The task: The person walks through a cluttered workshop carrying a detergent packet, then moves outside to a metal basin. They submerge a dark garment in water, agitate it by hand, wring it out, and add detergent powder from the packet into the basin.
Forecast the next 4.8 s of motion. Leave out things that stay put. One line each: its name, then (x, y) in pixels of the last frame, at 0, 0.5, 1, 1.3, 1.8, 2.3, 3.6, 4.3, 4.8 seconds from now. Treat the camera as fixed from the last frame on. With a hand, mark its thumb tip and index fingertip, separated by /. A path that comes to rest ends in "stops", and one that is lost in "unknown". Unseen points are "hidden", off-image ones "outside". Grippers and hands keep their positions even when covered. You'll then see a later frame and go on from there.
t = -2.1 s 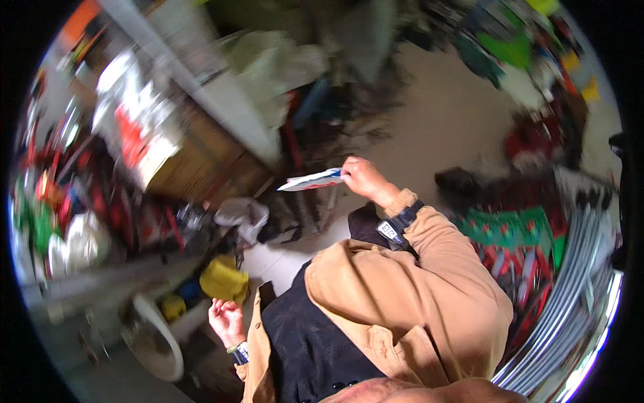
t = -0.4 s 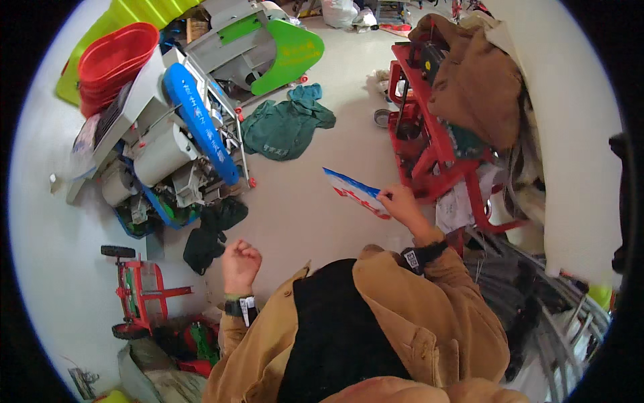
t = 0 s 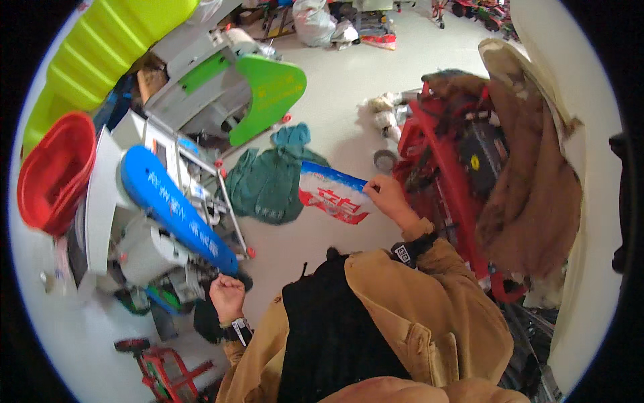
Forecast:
red, white and blue detergent packet: (335, 193) (348, 87) (362, 32) (387, 34) (429, 20) (457, 18) (513, 13) (532, 21) (544, 27)
left hand: (220, 276)/(220, 277) (250, 85)/(251, 85) (261, 43)/(262, 41) (305, 13)/(306, 13) outside outside (502, 9)/(504, 14) (523, 17)/(524, 18) (535, 23)/(537, 25)
right hand: (366, 190)/(367, 188) (366, 86)/(368, 87) (375, 37)/(378, 38) (400, 37)/(402, 38) (436, 22)/(437, 24) (465, 21)/(466, 21) (523, 13)/(524, 14) (542, 27)/(545, 31) (547, 33)/(546, 34)

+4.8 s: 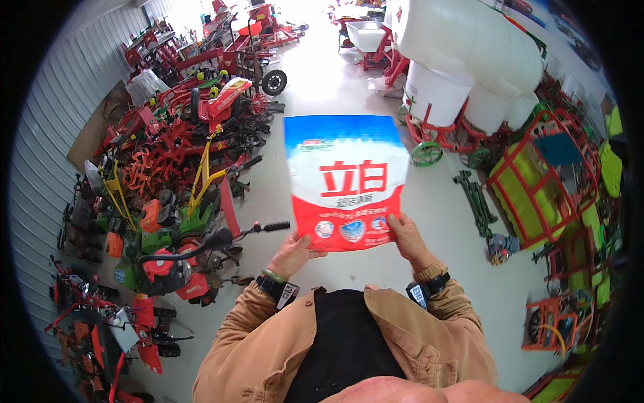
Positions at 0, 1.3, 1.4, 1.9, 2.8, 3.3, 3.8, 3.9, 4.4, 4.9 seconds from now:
red, white and blue detergent packet: (345, 181) (320, 46) (325, 39) (333, 22) (324, 16) (311, 9) (315, 5) (315, 3) outside outside
left hand: (310, 238)/(318, 229) (304, 59)/(304, 59) (308, 50)/(308, 51) (316, 32)/(317, 33) (308, 23)/(309, 23) (302, 17)/(302, 18) (305, 8)/(305, 9) (305, 6)/(305, 7) (300, 5)/(300, 4) (310, 3)/(310, 3)
right hand: (390, 218)/(382, 213) (338, 52)/(335, 54) (341, 47)/(340, 50) (346, 16)/(350, 11) (332, 9)/(333, 10) (316, 2)/(317, 3) (327, 3)/(330, 2) (327, 6)/(329, 6) (314, 2)/(313, 3) outside

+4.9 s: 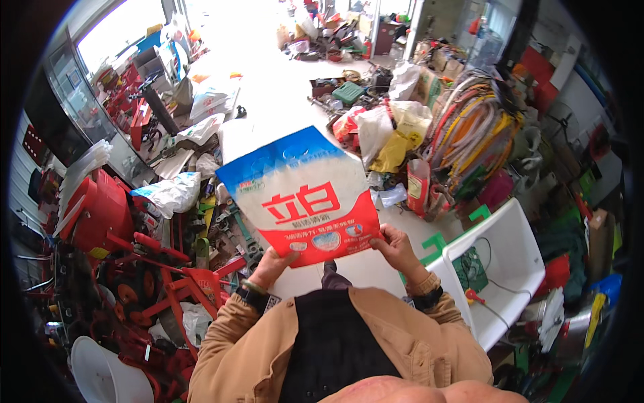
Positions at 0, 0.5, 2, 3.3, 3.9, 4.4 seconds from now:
red, white and blue detergent packet: (304, 198) (248, 115) (261, 28) (242, 17) (236, 14) (247, 9)
left hand: (297, 247)/(300, 241) (256, 150)/(255, 145) (254, 41)/(255, 41) (240, 25)/(240, 25) (233, 20)/(233, 20) (244, 14)/(244, 14)
right hand: (369, 233)/(371, 232) (302, 116)/(303, 119) (280, 27)/(278, 30) (254, 17)/(254, 17) (247, 13)/(246, 14) (256, 9)/(256, 9)

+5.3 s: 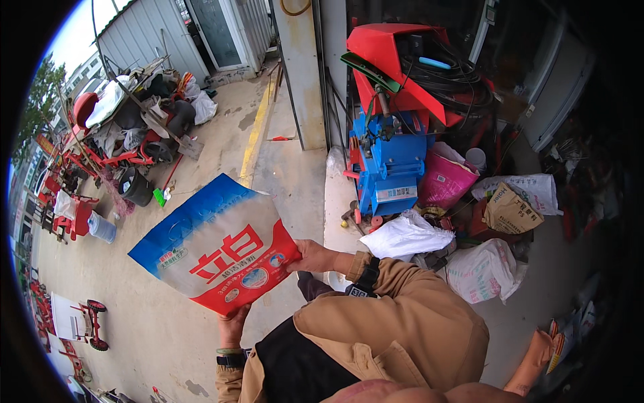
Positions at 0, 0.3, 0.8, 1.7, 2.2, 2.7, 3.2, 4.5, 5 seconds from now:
red, white and blue detergent packet: (219, 247) (183, 220) (189, 127) (217, 68) (261, 40) (294, 21) (310, 26) (302, 28) (308, 41)
left hand: (249, 307)/(243, 298) (209, 261)/(201, 252) (186, 159)/(185, 153) (203, 79)/(204, 78) (237, 53)/(237, 54) (254, 33)/(256, 35) (269, 25)/(270, 26) (278, 32)/(279, 33) (287, 41)/(288, 42)
right hand: (290, 273)/(279, 258) (236, 225)/(224, 217) (210, 137)/(209, 134) (228, 61)/(230, 60) (270, 42)/(271, 43) (297, 28)/(299, 29) (310, 31)/(311, 34) (302, 10)/(305, 8) (314, 41)/(316, 41)

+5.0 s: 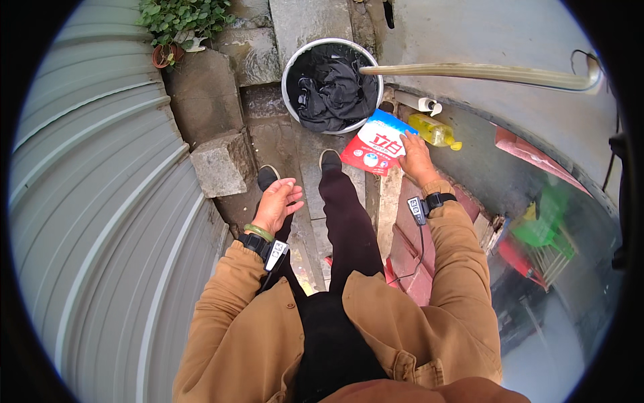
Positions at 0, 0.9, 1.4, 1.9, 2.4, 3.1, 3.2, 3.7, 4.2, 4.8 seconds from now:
red, white and blue detergent packet: (377, 143) (409, 179) (416, 171) stops
left hand: (290, 184)/(294, 181) (316, 125)/(302, 105) (315, 121)/(311, 101) (315, 117)/(306, 101) (323, 110)/(312, 91) (319, 112)/(311, 101) (318, 106)/(312, 98) (315, 100)/(300, 87) (307, 77)/(316, 82) (321, 86)/(319, 72)
right hand: (401, 157)/(403, 135) (441, 182)/(449, 176) (351, 113)/(338, 92) (340, 109)/(331, 82) (344, 95)/(339, 83) (305, 85)/(302, 81) (300, 82)/(297, 66) (327, 108)/(327, 77) (330, 91)/(332, 79) (338, 84)/(340, 81)

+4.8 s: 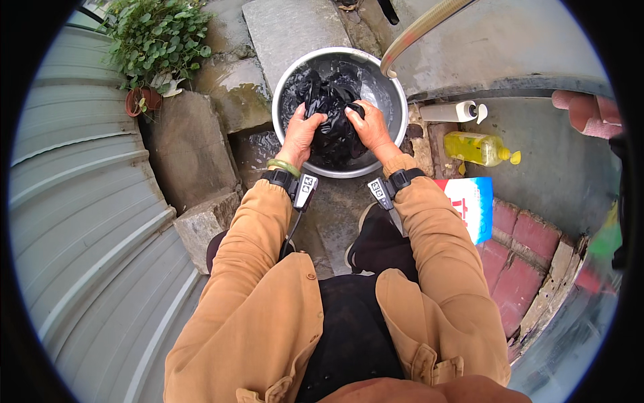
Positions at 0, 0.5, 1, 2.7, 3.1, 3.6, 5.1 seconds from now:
dark garment: (330, 113) (334, 112) (343, 137) (333, 118) (332, 138) (329, 111) (331, 117)
left hand: (326, 115)/(320, 100) (336, 135)/(327, 134) (334, 150)/(325, 142) (333, 145)/(315, 118) (330, 145)/(311, 114) (316, 109)/(305, 114) (312, 132)/(308, 108)
right hand: (346, 109)/(348, 106) (348, 110)/(358, 96) (321, 122)/(321, 101) (341, 139)/(332, 96) (339, 135)/(340, 99) (338, 102)/(346, 90) (340, 145)/(329, 109)

